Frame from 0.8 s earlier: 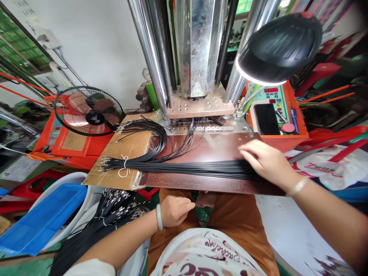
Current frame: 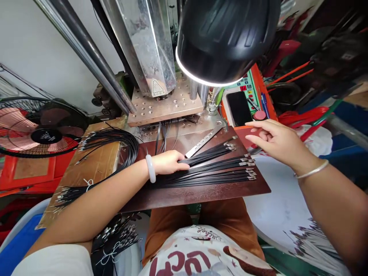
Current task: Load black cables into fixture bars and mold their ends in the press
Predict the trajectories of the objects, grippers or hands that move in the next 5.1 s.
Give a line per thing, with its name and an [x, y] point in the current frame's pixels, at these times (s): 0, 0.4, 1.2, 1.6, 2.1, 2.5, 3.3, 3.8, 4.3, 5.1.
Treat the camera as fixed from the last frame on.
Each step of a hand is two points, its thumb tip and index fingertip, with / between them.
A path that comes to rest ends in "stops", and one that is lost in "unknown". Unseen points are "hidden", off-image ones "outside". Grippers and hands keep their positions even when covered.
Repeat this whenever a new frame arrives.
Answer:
slotted metal fixture bar: [204, 141] [204, 141] [202, 144] [194, 149] [187, 161] [187, 161] [188, 157] [195, 158] [198, 158] [200, 159]
small bunch of black cables: [198, 159] [206, 155] [176, 159] [155, 148] [168, 148] [187, 168] [189, 185] [192, 182] [197, 183] [196, 185]
left hand: [192, 168]/[183, 170] [210, 165]/[199, 167] [189, 150]/[192, 147] [179, 125]/[183, 126] [184, 134]/[187, 130] [182, 146]/[187, 147] [176, 147]/[185, 147] [185, 153]/[190, 154] [191, 162]/[195, 162] [181, 160]/[187, 160]
right hand: [246, 136]/[243, 124] [250, 140]/[246, 131] [214, 150]/[205, 145] [200, 145]/[198, 143] [185, 144]/[187, 145] [202, 152]/[200, 153] [201, 157]/[196, 158] [208, 154]/[203, 157] [209, 158]/[202, 160] [222, 160]/[220, 158]

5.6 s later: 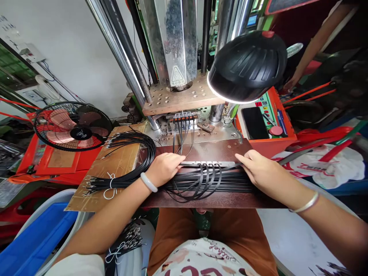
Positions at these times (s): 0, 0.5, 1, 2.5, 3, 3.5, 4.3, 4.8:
slotted metal fixture bar: [185, 117] [185, 117] [185, 117] [185, 117] [181, 118] [192, 131] [171, 127] [225, 131]
small bunch of black cables: [182, 142] [182, 142] [182, 142] [182, 142] [182, 142] [198, 137] hidden [211, 139]
small bunch of black cables: [201, 187] [202, 190] [200, 189] [210, 193] stops
left hand: [183, 166]/[185, 160] [176, 136]/[181, 128] [193, 161]/[199, 158] [170, 147]/[178, 146] [165, 126]/[166, 123] [182, 136]/[179, 136] [210, 162]/[207, 138] [221, 136]/[222, 141]
right hand: [241, 164]/[234, 161] [243, 172]/[235, 167] [239, 167]/[236, 167] [226, 162]/[221, 160] [201, 124]/[202, 125] [197, 128]/[198, 134] [198, 133]/[187, 131] [247, 148]/[237, 147]

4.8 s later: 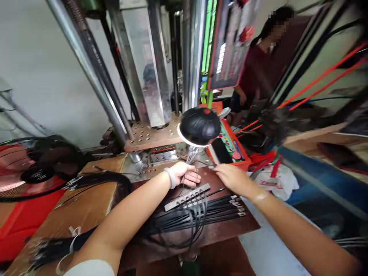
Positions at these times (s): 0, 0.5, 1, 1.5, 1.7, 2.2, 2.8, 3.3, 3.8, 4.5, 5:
slotted metal fixture bar: [187, 197] [188, 196] [162, 150] [162, 152] [162, 153] [160, 151] [156, 160] [156, 160] [156, 160] hidden hidden
slotted metal fixture bar: [200, 160] [179, 171] [179, 171] [179, 171] [179, 171] [179, 171] [179, 171] [179, 171] [179, 171] [180, 178] [185, 179]
small bunch of black cables: [185, 178] [116, 180] hidden hidden hidden hidden hidden hidden hidden hidden hidden
small bunch of black cables: [194, 226] [196, 226] [168, 186] [163, 188] [164, 189] [161, 188] [158, 191] stops
small bunch of black cables: hidden hidden hidden hidden hidden hidden hidden hidden hidden [180, 206] [194, 201]
left hand: [197, 165]/[198, 170] [106, 169]/[100, 182] [150, 157]/[154, 152] [156, 158]/[163, 151] [161, 157]/[164, 152] [153, 159]/[157, 153] [131, 256]/[137, 241] [125, 255]/[130, 237] outside [171, 209]/[167, 207] [192, 212]/[181, 214]
right hand: [219, 174]/[211, 174] [203, 190]/[204, 189] [181, 151]/[178, 153] [174, 155]/[167, 151] [168, 156]/[165, 153] [177, 155]/[174, 152] [225, 233]/[222, 232] [225, 233]/[224, 236] outside [191, 176]/[188, 173] [210, 192]/[206, 183]

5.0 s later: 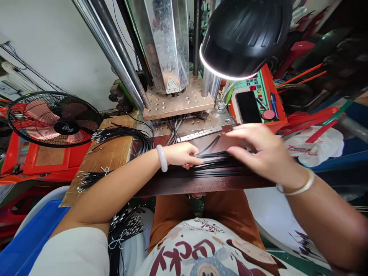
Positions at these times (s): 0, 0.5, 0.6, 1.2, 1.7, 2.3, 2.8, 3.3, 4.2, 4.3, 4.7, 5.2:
slotted metal fixture bar: [199, 134] [192, 135] [191, 135] [197, 152] [197, 152] [197, 152] [201, 152] [209, 149] [203, 151] [205, 151] [208, 150] [197, 154]
small bunch of black cables: [207, 156] [184, 162] [171, 146] [177, 143] [194, 159] [201, 176] [205, 177] [207, 175] [203, 176] stops
left hand: [204, 165]/[192, 166] [204, 147]/[214, 145] [198, 128]/[202, 126] [191, 129]/[192, 129] [189, 137]/[194, 137] [192, 148]/[196, 149] [193, 152]/[197, 153] [200, 157]/[197, 158] [189, 152]/[196, 153] [189, 151]/[196, 153] [190, 153]/[195, 152] [173, 139]/[179, 135]

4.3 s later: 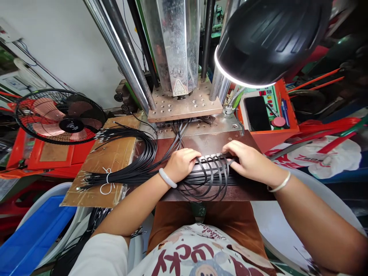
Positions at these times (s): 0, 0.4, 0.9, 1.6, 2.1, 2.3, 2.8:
slotted metal fixture bar: [212, 158] [215, 156] [203, 159] [206, 157] stops
small bunch of black cables: [208, 182] [209, 183] [208, 185] [210, 172] [209, 167] stops
left hand: [194, 157]/[201, 158] [195, 159]/[201, 158] [179, 144]/[185, 139] [182, 144]/[184, 141] stops
right hand: [232, 158]/[225, 156] [236, 151]/[229, 150] [231, 156]/[221, 158] [237, 158]/[227, 150] [236, 148]/[231, 147] [237, 147]/[231, 147] [236, 145]/[231, 147]

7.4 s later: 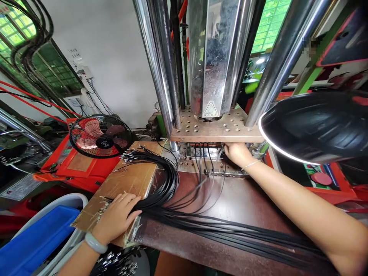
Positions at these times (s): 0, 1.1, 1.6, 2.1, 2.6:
slotted metal fixture bar: [206, 146] [206, 146] [205, 148] [203, 149] [198, 149]

